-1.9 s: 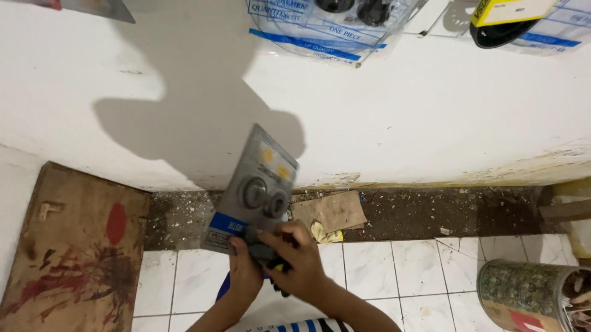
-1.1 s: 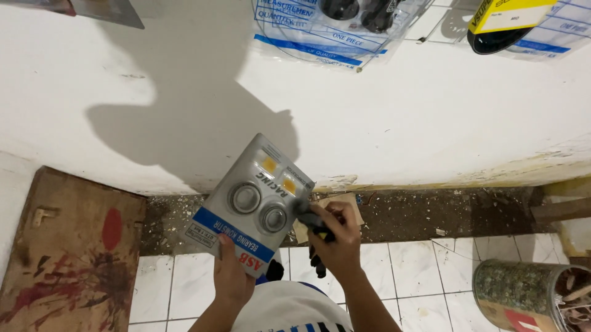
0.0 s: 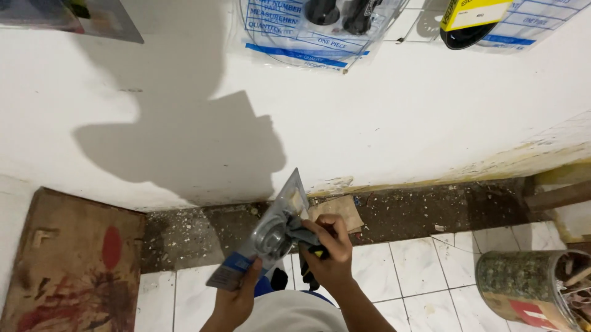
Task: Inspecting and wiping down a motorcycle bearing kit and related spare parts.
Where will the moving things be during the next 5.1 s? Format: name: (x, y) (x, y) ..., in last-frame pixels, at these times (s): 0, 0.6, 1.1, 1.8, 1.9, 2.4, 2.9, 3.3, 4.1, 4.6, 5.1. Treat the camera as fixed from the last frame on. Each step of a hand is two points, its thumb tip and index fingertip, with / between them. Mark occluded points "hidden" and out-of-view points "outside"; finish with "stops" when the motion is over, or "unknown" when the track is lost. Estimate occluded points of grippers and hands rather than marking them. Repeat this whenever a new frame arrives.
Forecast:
ASB bearing kit blister pack: (268, 234) (269, 240) (285, 245) (273, 239) (266, 235) (257, 232) (239, 224) (258, 229) (240, 216) (256, 218) (251, 206)
gray cloth with yellow stripe: (307, 244) (301, 244) (314, 239) (326, 208) (322, 211) (321, 219) (320, 229) (324, 214) (327, 238) (324, 236) (289, 260)
left hand: (257, 266)/(258, 260) (260, 275)/(261, 271) (270, 275)/(273, 258) (253, 263)/(257, 262) (247, 263)/(249, 261) (243, 260)/(244, 260) (231, 249)/(233, 247) (243, 250)/(244, 250) (229, 241)/(229, 233) (247, 241)/(247, 232) (244, 236)/(248, 229)
right hand: (301, 244)/(304, 222) (296, 245)/(299, 221) (308, 239)/(310, 213) (322, 211)/(325, 190) (318, 212)/(320, 191) (315, 216)/(315, 196) (314, 225)/(313, 205) (320, 214)/(320, 195) (320, 228)/(322, 208) (316, 232)/(320, 216) (286, 262)/(284, 239)

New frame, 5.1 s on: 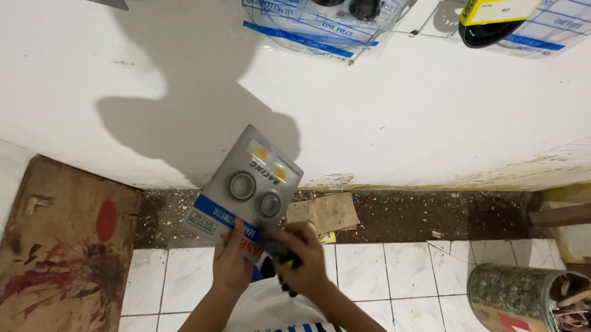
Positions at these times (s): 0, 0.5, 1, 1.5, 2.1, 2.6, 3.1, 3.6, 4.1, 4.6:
ASB bearing kit blister pack: (248, 194) (250, 199) (242, 195) (238, 193) (248, 220) (265, 232) (256, 196) (277, 226) (274, 232) (274, 231)
gray cloth with yellow stripe: (280, 252) (312, 223) (299, 223) (265, 249) (338, 249) (331, 261) (294, 269) (314, 216) (300, 218) (297, 226)
left hand: (237, 224)/(242, 217) (232, 222)/(237, 216) (221, 222)/(228, 214) (221, 222)/(231, 215) (217, 223)/(226, 223) (226, 202)/(249, 217) (253, 227)/(254, 217) (269, 253)/(265, 236) (272, 261)/(270, 242) (268, 262)/(268, 244)
right hand: (277, 254)/(276, 230) (305, 223)/(311, 201) (290, 234)/(291, 211) (266, 259)/(259, 235) (334, 227)/(330, 207) (333, 238)/(328, 224) (308, 245)/(303, 230) (317, 221)/(314, 204) (296, 232)/(294, 215) (289, 241)/(288, 217)

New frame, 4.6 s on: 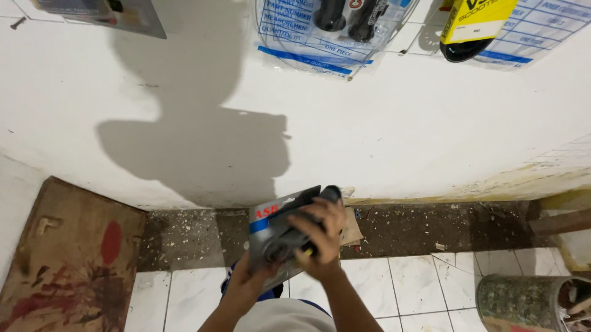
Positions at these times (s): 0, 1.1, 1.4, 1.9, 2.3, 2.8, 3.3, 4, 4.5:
ASB bearing kit blister pack: (277, 237) (263, 227) (267, 216) (271, 211) (258, 198) (251, 191) (265, 185) (268, 185) (269, 193)
gray cloth with yellow stripe: (301, 228) (345, 211) (302, 226) (310, 199) (322, 208) (315, 212) (300, 210) (284, 214) (286, 207)
left hand: (272, 268)/(272, 250) (255, 252)/(254, 238) (268, 243)/(269, 234) (264, 238)/(271, 240) (241, 216)/(252, 218) (230, 206)/(234, 213) (252, 207)/(260, 204) (254, 213)/(266, 210) (252, 216)/(266, 216)
right hand: (293, 243)/(292, 219) (348, 213)/(356, 193) (308, 230)/(312, 216) (309, 207)/(318, 201) (323, 204)/(334, 191) (317, 202)/(329, 188) (295, 214)/(313, 194) (284, 219)/(292, 200) (284, 211)/(293, 193)

